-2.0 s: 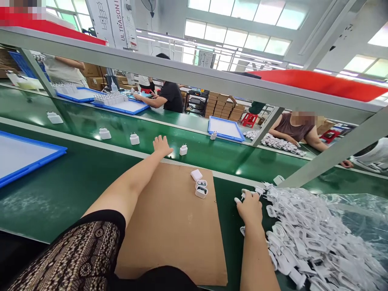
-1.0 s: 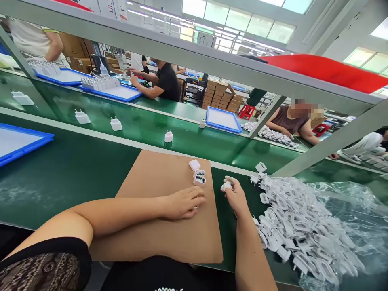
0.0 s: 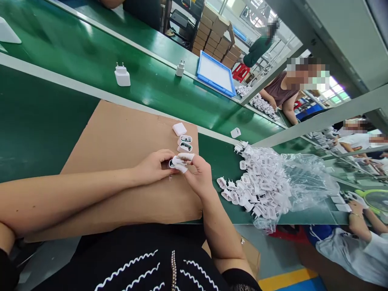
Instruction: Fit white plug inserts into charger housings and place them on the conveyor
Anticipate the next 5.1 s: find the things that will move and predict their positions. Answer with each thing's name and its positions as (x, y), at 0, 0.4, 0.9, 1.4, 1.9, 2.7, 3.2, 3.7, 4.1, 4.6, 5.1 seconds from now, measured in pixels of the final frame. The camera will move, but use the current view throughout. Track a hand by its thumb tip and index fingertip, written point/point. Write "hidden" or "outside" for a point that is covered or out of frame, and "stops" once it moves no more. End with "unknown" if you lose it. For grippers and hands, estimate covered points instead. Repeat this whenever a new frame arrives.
white charger housing: (172, 164) (171, 164) (174, 165) (178, 167) (180, 167) (173, 170) (146, 88) (146, 82) stops
white charger housing: (236, 133) (236, 133) (236, 133) (236, 133) (236, 133) (236, 133) (236, 133) (189, 110) (194, 121) (178, 170) (175, 167)
white plug insert: (178, 162) (172, 161) (179, 167) (190, 171) (194, 172) (163, 178) (138, 71) (85, 41) stops
white plug insert: hidden hidden hidden hidden hidden (225, 157) (208, 160) (222, 153) (226, 155) (207, 163) (179, 166)
left hand: (179, 171)/(179, 163) (178, 170)/(177, 163) (177, 169)/(175, 156) (176, 169)/(174, 164) (176, 168)/(173, 165) (173, 170)/(178, 162) (155, 93)/(150, 92) (191, 108)/(185, 99) (194, 131)/(201, 118) (183, 180)/(190, 159) (184, 173)/(182, 167)
right hand: (179, 165)/(178, 155) (179, 165)/(172, 159) (179, 165)/(175, 158) (221, 187)/(236, 182) (229, 147)/(239, 145) (226, 161)/(224, 154) (205, 161)/(206, 155) (213, 151)/(220, 148) (220, 153)/(217, 147) (203, 161)/(202, 157) (184, 170)/(178, 164)

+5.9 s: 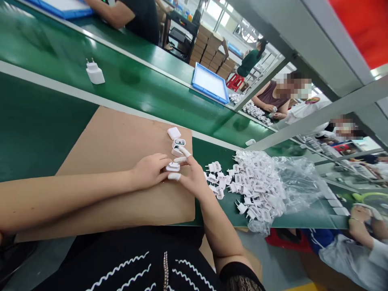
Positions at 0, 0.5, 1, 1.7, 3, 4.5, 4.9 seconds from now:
white charger housing: (173, 168) (161, 105) (156, 102) (156, 102) (156, 102) hidden hidden
white charger housing: (178, 151) (178, 151) (180, 151) (181, 162) (178, 163) hidden hidden
white plug insert: (173, 165) (162, 100) (157, 95) (157, 95) (157, 95) hidden hidden
white plug insert: hidden (200, 171) (200, 162) (190, 158) (182, 160) hidden hidden
left hand: (172, 172)/(173, 167) (168, 106)/(158, 107) (179, 155)/(183, 147) (184, 169)/(183, 161) (183, 168)/(181, 163) unknown
right hand: (176, 174)/(179, 157) (202, 173)/(199, 167) (194, 167)/(196, 159) (192, 159)/(193, 155) (188, 163)/(181, 157) (212, 164)/(212, 156) unknown

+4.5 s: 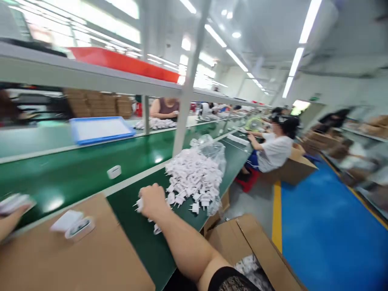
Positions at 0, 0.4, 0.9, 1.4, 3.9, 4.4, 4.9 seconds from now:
white charger housing: (114, 172) (114, 172) hidden hidden hidden hidden outside
white charger housing: (80, 229) (80, 229) (80, 229) (80, 229) hidden hidden (114, 232)
white plug insert: (139, 205) (135, 206) (129, 208) (122, 210) hidden hidden hidden

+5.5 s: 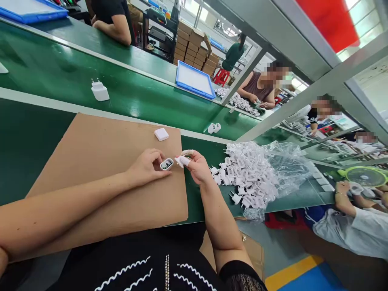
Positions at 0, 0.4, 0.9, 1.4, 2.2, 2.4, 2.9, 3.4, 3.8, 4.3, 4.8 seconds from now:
white charger housing: (166, 164) (162, 164) (163, 164) (163, 162) (187, 172) (177, 160) (148, 125) (120, 90) (78, 89) stops
white charger housing: (211, 129) (211, 129) (211, 129) (211, 129) (211, 129) (211, 129) (211, 129) (211, 129) (159, 112) (163, 149) (169, 162)
white plug insert: (181, 161) (177, 162) (166, 161) (165, 159) (189, 168) (180, 157) (151, 122) (121, 85) (72, 79) stops
white plug insert: hidden hidden hidden hidden hidden hidden hidden (213, 167) (205, 171) (190, 150) (148, 153)
left hand: (170, 174)/(164, 164) (168, 178)/(169, 158) (171, 171)/(168, 167) (171, 171)/(170, 166) (168, 170)/(177, 158) unknown
right hand: (180, 160)/(183, 154) (179, 164)/(178, 160) (174, 164)/(170, 163) (175, 165)/(169, 162) (168, 166)/(169, 167) unknown

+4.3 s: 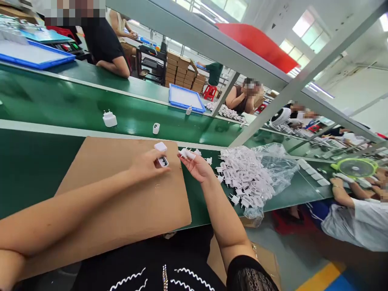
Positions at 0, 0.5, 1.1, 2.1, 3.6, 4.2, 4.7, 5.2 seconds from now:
white charger housing: (162, 162) (158, 166) (160, 165) (95, 109) stops
white charger housing: (156, 129) (156, 129) (156, 129) (120, 120) (163, 167) (140, 123) (134, 118) (134, 118)
white charger housing: hidden (218, 137) (218, 137) (218, 137) (218, 137) (218, 137) (218, 137) (189, 130)
white plug insert: (185, 154) (154, 159) (159, 160) (93, 103) stops
white plug insert: hidden hidden hidden (188, 155) (164, 164) (139, 118) (134, 116) (129, 114)
white plug insert: hidden hidden hidden hidden hidden (202, 165) (200, 163) (200, 158)
left hand: (170, 167)/(165, 156) (169, 175)/(165, 173) (168, 174)/(168, 166) (126, 123)/(118, 116) (170, 174)/(170, 169) (145, 127)/(140, 127) (154, 124)/(146, 113) (189, 133)/(184, 131)
right hand: (186, 153)/(184, 150) (171, 167)/(168, 163) (173, 170)/(169, 170) (186, 157)/(190, 155) (171, 171)/(169, 171) (204, 166)/(201, 163) (202, 164)/(200, 159) (202, 159)/(198, 154)

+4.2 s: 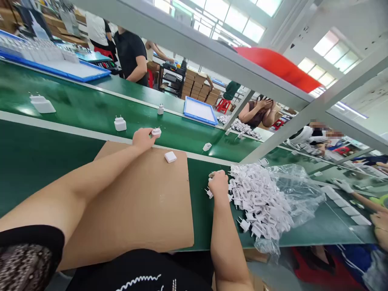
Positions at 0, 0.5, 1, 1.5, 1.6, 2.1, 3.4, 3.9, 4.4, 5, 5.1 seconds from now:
white charger housing: (207, 147) (207, 147) (200, 142) (203, 147) (199, 157) (175, 182) (167, 183) (172, 184) (168, 161) (151, 135) (149, 132)
white plug insert: (156, 129) (153, 127) (149, 125) stops
white plug insert: (211, 179) (209, 176) (210, 171) (210, 167) (207, 167) (181, 177) (170, 182) (175, 181) (164, 158) (150, 131) (149, 128)
white plug insert: hidden hidden hidden hidden hidden (208, 182) (208, 182) (208, 182) (206, 178) (203, 175) (200, 174)
left hand: (160, 135)/(156, 135) (168, 133)/(163, 122) (201, 144)/(196, 141) (200, 149)/(199, 145) (194, 153)/(194, 154) (180, 189)/(179, 180) (179, 190)/(169, 187) (176, 190)/(176, 183) (170, 163)/(164, 165) (165, 132)/(154, 121) (176, 133)/(169, 122)
right hand: (213, 180)/(211, 176) (211, 178)/(209, 172) (211, 172)/(208, 167) (207, 166)/(208, 162) (204, 166)/(204, 163) (181, 177)/(182, 172) (175, 185)/(171, 179) (178, 186)/(173, 186) (197, 178)/(202, 166) (203, 175)/(202, 172) (201, 174)/(201, 172)

